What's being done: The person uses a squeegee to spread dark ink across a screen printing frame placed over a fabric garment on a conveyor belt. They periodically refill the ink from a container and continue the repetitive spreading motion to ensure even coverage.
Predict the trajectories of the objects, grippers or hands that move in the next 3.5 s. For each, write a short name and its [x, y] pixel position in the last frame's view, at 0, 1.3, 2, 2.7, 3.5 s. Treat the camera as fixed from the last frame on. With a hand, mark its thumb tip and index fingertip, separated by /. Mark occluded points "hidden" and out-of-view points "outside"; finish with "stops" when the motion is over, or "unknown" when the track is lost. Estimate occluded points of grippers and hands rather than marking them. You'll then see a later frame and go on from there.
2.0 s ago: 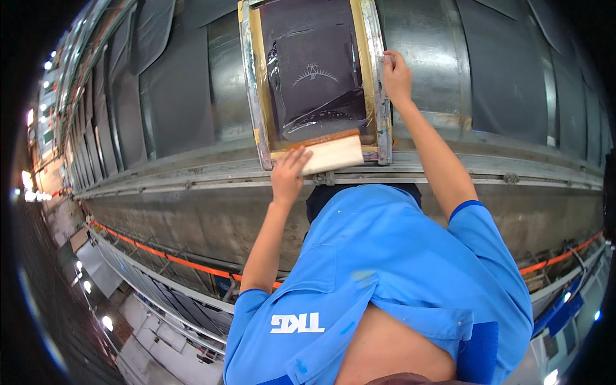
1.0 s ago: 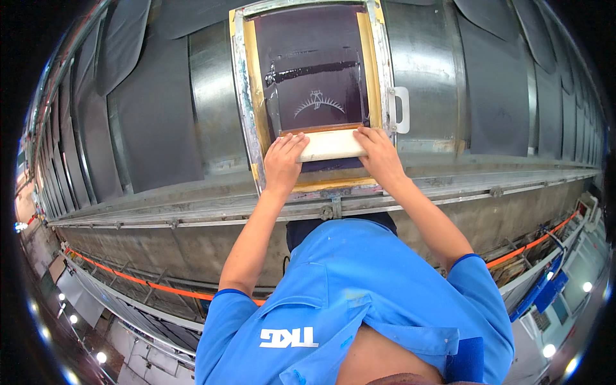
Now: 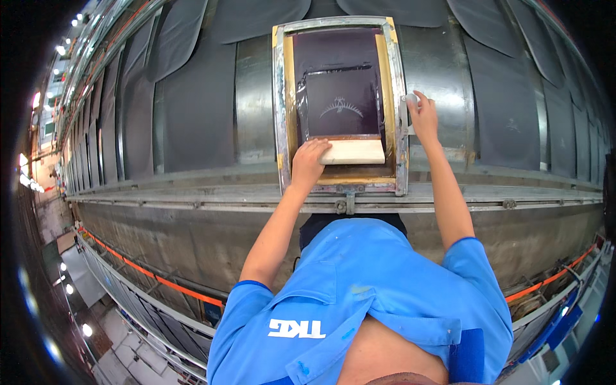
wooden squeegee: [348, 151] [219, 173] [212, 112] [213, 103] [221, 161]
metal screen printing frame: [340, 101] [213, 120] [206, 123] stops
left hand: [321, 158]/[329, 145] [201, 187]/[204, 173] [197, 119]/[201, 111] [196, 113]/[201, 104] [206, 169]/[208, 160]
right hand: [409, 103]/[415, 95] [259, 105]/[263, 102] [224, 112]/[228, 98] [233, 103]/[227, 92] [270, 110]/[279, 100]

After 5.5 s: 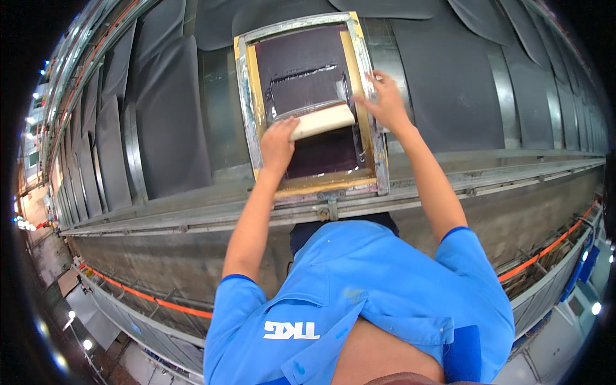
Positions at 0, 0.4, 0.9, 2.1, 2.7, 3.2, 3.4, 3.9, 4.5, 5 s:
wooden squeegee: [320, 121] [320, 125] [311, 72] [309, 159] [202, 177] [201, 199] [197, 173] [189, 137] [185, 110] [194, 155]
metal screen printing frame: [309, 101] [309, 101] [309, 101] [286, 100] [186, 131] [194, 133] stops
left hand: [288, 136]/[298, 120] [289, 134]/[299, 123] [284, 83]/[292, 73] [283, 178]/[288, 157] [191, 192]/[189, 176] [187, 209]/[188, 195] [183, 185]/[185, 171] [172, 148]/[177, 138] [168, 122]/[172, 112] [176, 164]/[181, 154]
right hand: [357, 95]/[365, 76] [350, 131]/[345, 115] [343, 74]/[337, 62] [374, 69]/[375, 67] [237, 106]/[241, 100] [233, 108]/[237, 103] [231, 113]/[237, 106] [207, 138]/[201, 127] [206, 107]/[199, 96] [216, 157]/[210, 144]

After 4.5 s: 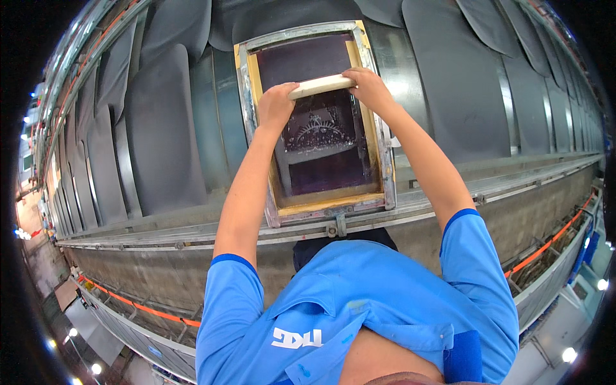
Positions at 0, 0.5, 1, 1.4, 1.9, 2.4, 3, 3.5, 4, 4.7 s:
wooden squeegee: [320, 86] [328, 143] [311, 94] [329, 158] [248, 189] [154, 191] [178, 183] [185, 213] [180, 172] [176, 179]
metal screen printing frame: [314, 117] [314, 117] [314, 117] [318, 112] [217, 138] [175, 151] [160, 159] [175, 159] [163, 163] [163, 163]
left hand: [288, 96]/[297, 85] [294, 153]/[305, 140] [285, 112]/[291, 98] [300, 179]/[310, 159] [237, 217]/[231, 195] [165, 211]/[159, 204] [170, 207]/[165, 191] [173, 230]/[171, 216] [164, 184]/[167, 173] [161, 185]/[164, 176]
right hand: [351, 89]/[344, 75] [360, 148]/[353, 132] [384, 102]/[387, 95] [386, 90]/[385, 87] [288, 92]/[291, 87] [219, 130]/[222, 126] [201, 141]/[203, 136] [217, 133]/[220, 128] [190, 154]/[194, 136] [196, 179]/[186, 167]

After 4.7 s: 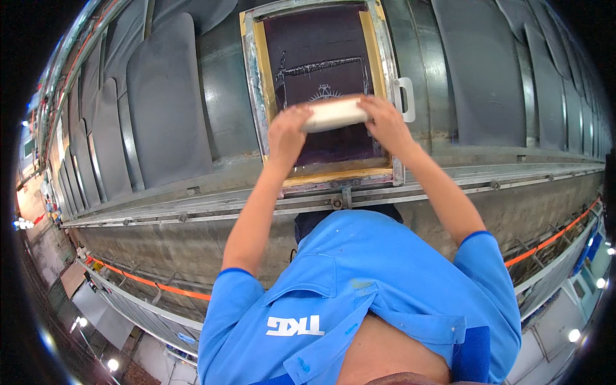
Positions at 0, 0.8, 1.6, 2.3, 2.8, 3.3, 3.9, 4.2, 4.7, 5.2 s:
wooden squeegee: [333, 114] [336, 139] [259, 155] [189, 179] [184, 143] [186, 154] [180, 114] [190, 167] [190, 169] [142, 189]
metal screen printing frame: [323, 89] [323, 89] [230, 104] [172, 129] [166, 135] [166, 135] [166, 135] [166, 135] [180, 127] [118, 162]
left hand: [296, 121]/[309, 108] [305, 148]/[316, 137] [241, 177]/[240, 159] [177, 195]/[176, 181] [166, 158]/[169, 145] [169, 162]/[173, 153] [164, 126]/[168, 116] [174, 174]/[177, 165] [178, 182]/[176, 169] [138, 199]/[131, 189]
right hand: [368, 118]/[359, 101] [380, 133]/[380, 115] [315, 64]/[318, 60] [220, 104]/[223, 100] [202, 115]/[205, 102] [207, 154]/[197, 142] [203, 113]/[196, 103] [210, 166]/[203, 155] [223, 93]/[231, 88] [139, 133]/[145, 128]

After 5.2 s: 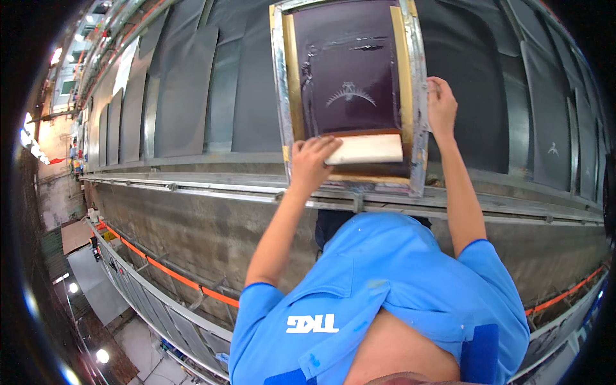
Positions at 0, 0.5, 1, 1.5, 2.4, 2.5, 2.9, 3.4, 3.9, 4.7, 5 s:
wooden squeegee: [362, 148] [299, 156] [306, 114] [303, 126] [306, 143] [305, 142] [304, 144] [219, 145] [191, 151] [189, 103] [194, 116]
metal screen printing frame: [348, 89] [295, 89] [293, 91] [293, 91] [293, 91] [293, 91] [300, 95] [207, 98] [190, 110] [195, 111] [195, 111]
left hand: [329, 161]/[340, 139] [270, 170]/[279, 151] [271, 125]/[283, 109] [273, 129]/[284, 119] [275, 146]/[284, 137] [276, 147]/[284, 136] [276, 153]/[282, 141] [203, 159]/[203, 145] [177, 164]/[179, 150] [180, 112]/[183, 103] [180, 121]/[185, 114]
right hand: [431, 81]/[430, 80] [368, 84]/[370, 83] [352, 89]/[360, 80] [335, 134]/[328, 115] [334, 155]/[333, 135] [351, 122]/[362, 104] [372, 78]/[375, 76] [251, 78]/[257, 75] [220, 96]/[224, 93] [197, 102]/[201, 87] [210, 117]/[206, 107]

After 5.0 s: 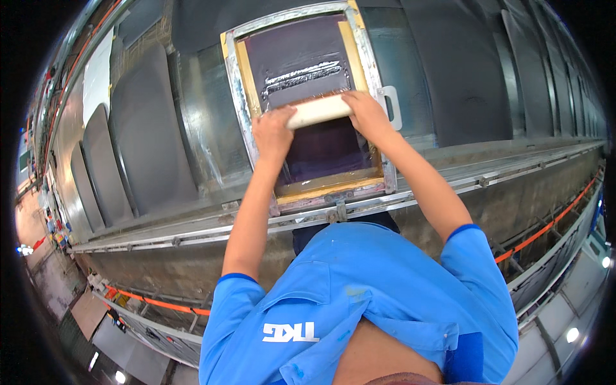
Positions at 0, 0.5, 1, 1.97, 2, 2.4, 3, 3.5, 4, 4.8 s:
wooden squeegee: [318, 110] [309, 72] [326, 153] [244, 176] [236, 179] [184, 191] [188, 212] [162, 141] [177, 185] [180, 184]
metal screen printing frame: [308, 103] [308, 103] [308, 103] [219, 121] [212, 124] [169, 146] [175, 146] [171, 152] stops
left hand: [281, 122]/[293, 110] [277, 92]/[284, 78] [294, 166]/[303, 153] [225, 194]/[222, 181] [219, 197]/[215, 184] [172, 210]/[171, 197] [174, 223]/[174, 212] [153, 155]/[154, 146] [163, 192]/[164, 183] [164, 192]/[166, 184]
right hand: [353, 111]/[344, 96] [346, 73]/[338, 60] [361, 158]/[354, 140] [285, 79]/[289, 74] [273, 83]/[278, 79] [207, 124]/[210, 120] [206, 120]/[208, 114] [174, 142]/[174, 125] [199, 183]/[188, 171] [202, 187]/[193, 174]

